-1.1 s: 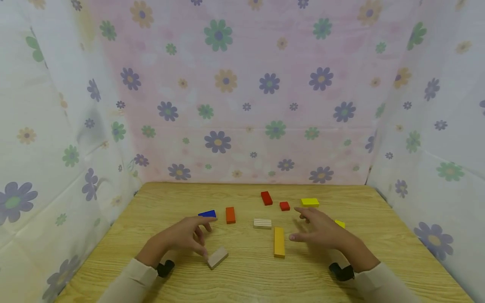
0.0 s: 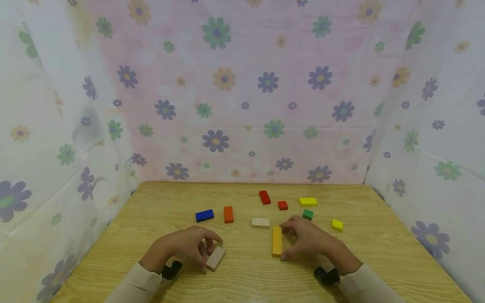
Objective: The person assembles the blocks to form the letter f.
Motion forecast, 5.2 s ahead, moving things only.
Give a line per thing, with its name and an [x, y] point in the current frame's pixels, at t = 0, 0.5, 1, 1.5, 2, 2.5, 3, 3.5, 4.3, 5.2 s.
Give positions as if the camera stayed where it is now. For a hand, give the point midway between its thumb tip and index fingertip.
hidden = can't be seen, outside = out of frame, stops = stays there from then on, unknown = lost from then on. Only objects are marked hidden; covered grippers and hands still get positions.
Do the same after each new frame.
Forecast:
plain tan wooden block: [215, 258] [217, 258] [226, 261] [235, 266] [242, 268] [248, 270] stops
long yellow block: [277, 241] [275, 242] [268, 242] [261, 243] [258, 242] [255, 243] [254, 243] [253, 243] [251, 242] [247, 242]
left hand: [220, 257] [220, 260] [229, 262] [238, 270] [245, 274] [251, 276] [248, 277] [248, 281] stops
right hand: [284, 241] [281, 244] [274, 244] [268, 244] [265, 244] [263, 245] [261, 245] [260, 243] [258, 243] [254, 242]

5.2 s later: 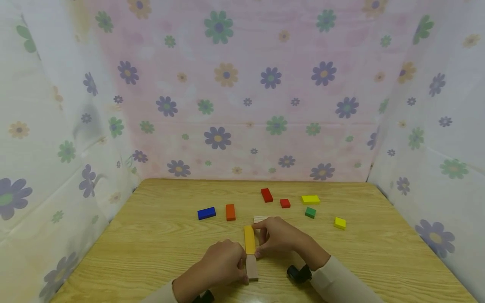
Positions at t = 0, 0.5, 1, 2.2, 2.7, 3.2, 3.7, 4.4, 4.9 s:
left hand: [248, 281] [248, 280] [257, 272] [255, 273] [254, 272] [255, 272] [255, 272] [254, 271] [252, 260]

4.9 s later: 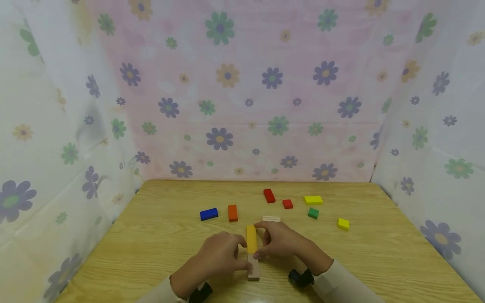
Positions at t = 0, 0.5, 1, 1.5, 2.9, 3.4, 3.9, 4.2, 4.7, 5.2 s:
orange block: [233, 213] [233, 213] [233, 213] [233, 213] [233, 213] [234, 213] [236, 212] [242, 209] [247, 212] [248, 215]
left hand: [254, 261] [244, 234] [240, 213] [240, 205] [237, 213] [237, 213] [240, 211] [245, 211] [250, 214] [251, 216]

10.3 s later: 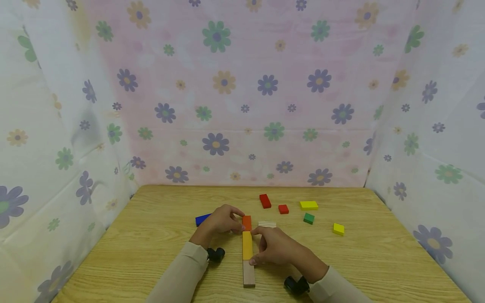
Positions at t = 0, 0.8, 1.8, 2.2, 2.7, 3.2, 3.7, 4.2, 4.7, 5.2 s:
right hand: [254, 249] [254, 249] [254, 248] [254, 247] [255, 240] [265, 224] [269, 227] [269, 226] [266, 220] [264, 220]

